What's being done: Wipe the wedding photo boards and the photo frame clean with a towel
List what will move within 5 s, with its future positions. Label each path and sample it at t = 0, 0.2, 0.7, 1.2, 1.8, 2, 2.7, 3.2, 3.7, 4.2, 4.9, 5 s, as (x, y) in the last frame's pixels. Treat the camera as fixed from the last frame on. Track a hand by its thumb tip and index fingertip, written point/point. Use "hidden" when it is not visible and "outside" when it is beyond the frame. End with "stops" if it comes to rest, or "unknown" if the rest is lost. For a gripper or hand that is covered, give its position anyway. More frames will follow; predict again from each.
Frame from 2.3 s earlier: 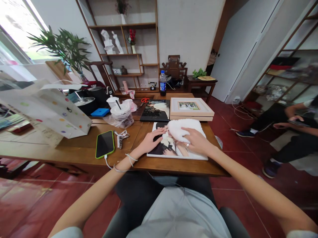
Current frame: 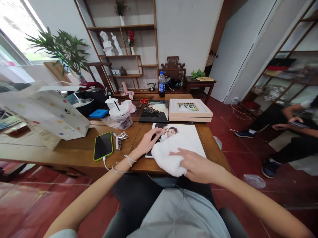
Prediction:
white towel: (175, 154) (184, 138) (168, 128) (187, 140) (172, 149) (171, 129) (165, 141) (259, 113) (257, 126) (201, 138) (196, 137) (196, 137)
white wedding photo board with yellow stand: (175, 140) (175, 140) (175, 140) (175, 140) (175, 140) (175, 140) (175, 140) (206, 119) (185, 132) (176, 140) stops
left hand: (159, 134)/(162, 129) (160, 136)/(164, 133) (154, 132)/(156, 125) (158, 136)/(163, 133) (152, 129)/(153, 124) (149, 127)/(149, 124) (138, 118)/(144, 116) (167, 134)/(168, 132) (160, 130)/(163, 130) (159, 129)/(160, 132) (163, 139)/(154, 134) (164, 140)/(155, 135)
right hand: (186, 169)/(177, 169) (190, 149)/(184, 148) (169, 141)/(164, 139) (190, 155)/(183, 150) (182, 164)/(173, 163) (173, 143)/(167, 140) (168, 157)/(163, 157) (223, 124)/(251, 129) (238, 132)/(255, 126) (205, 150)/(202, 156) (203, 153)/(195, 153) (202, 153)/(194, 152)

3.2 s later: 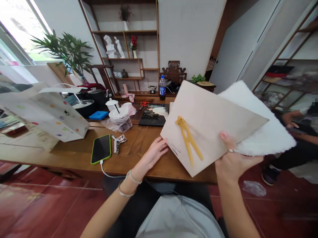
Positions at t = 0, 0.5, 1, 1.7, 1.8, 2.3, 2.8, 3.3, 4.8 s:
white towel: (258, 122) (257, 134) (200, 143) (195, 143) (195, 143) (195, 141) (192, 134) (198, 158) (194, 137)
white wedding photo board with yellow stand: (206, 126) (185, 137) (176, 145) stops
left hand: (166, 139)/(167, 136) (160, 134)/(163, 134) (158, 133)/(159, 136) (162, 143)/(153, 138) (163, 144)/(154, 139) (162, 141)/(162, 134) (159, 139)/(161, 133) stops
right hand: (223, 132)/(251, 138) (238, 139)/(254, 134) (204, 157)/(202, 162) (202, 159)/(194, 158) (201, 159)/(193, 158) (202, 156)/(195, 153) (191, 146)/(185, 142) (197, 178)/(190, 175) (192, 149)/(186, 145)

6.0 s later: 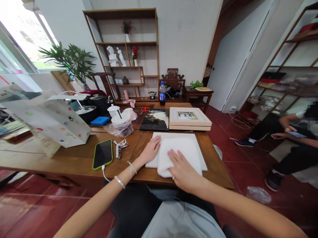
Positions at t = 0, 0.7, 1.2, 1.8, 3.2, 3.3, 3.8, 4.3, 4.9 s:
white towel: (179, 155) (181, 137) (173, 164) (171, 151) (182, 134) (191, 134) (200, 158) (195, 149) (188, 137)
right hand: (173, 176)/(169, 170) (177, 148)/(171, 143) (164, 189)/(162, 179) (163, 168)/(160, 162) (188, 142)/(182, 141) (196, 143)/(190, 140) (206, 174)/(192, 171) (194, 167)/(186, 162) (190, 149)/(181, 144)

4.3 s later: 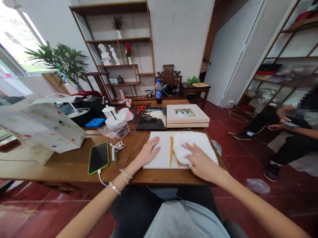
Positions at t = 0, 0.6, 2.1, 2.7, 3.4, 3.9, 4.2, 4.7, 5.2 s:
white towel: (194, 147) (186, 135) (185, 167) (179, 137) (174, 139) (169, 165) (175, 147) (163, 132) (184, 136)
left hand: (160, 148)/(161, 139) (160, 148)/(161, 139) (160, 148)/(162, 140) (159, 146)/(161, 139) (158, 145)/(162, 139) (155, 141)/(160, 140) (157, 144)/(162, 142) stops
right hand: (193, 165)/(185, 161) (189, 148)/(179, 142) (193, 189)/(179, 187) (177, 149)/(169, 144) (172, 150)/(165, 145) (162, 187)/(159, 180) (184, 159)/(178, 156) (165, 138)/(161, 137) (186, 136)/(182, 134)

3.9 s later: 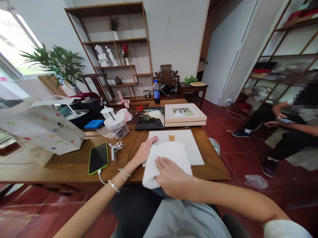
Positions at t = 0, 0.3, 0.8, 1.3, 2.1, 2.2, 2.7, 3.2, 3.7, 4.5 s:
white towel: (167, 163) (173, 145) (161, 131) (181, 134) (193, 146) (195, 157) (187, 133) (194, 158) (186, 133) (185, 137)
left hand: (153, 140)/(159, 139) (156, 143)/(160, 140) (156, 145)/(160, 141) stops
right hand: (160, 183)/(158, 177) (181, 156)/(176, 154) (163, 136)/(159, 136) (183, 134)/(179, 132) (198, 160)/(188, 158) (203, 172)/(192, 171) (185, 144)/(182, 141) (200, 174)/(187, 169) (181, 140)/(177, 137) (183, 145)/(181, 142)

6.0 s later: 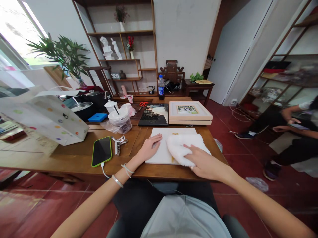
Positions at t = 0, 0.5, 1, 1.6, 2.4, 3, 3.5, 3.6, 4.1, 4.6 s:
white towel: (187, 148) (186, 137) (179, 138) (182, 138) (176, 155) (174, 131) (183, 128) (192, 130) (203, 153) (193, 133)
right hand: (196, 166)/(183, 160) (190, 149)/(182, 145) (175, 155)/(169, 150) (177, 150)/(172, 145) (176, 176)/(170, 171) (174, 130)/(171, 130) (183, 126)/(180, 125) (193, 128)/(191, 129) (208, 160)/(200, 159) (192, 145)/(184, 141)

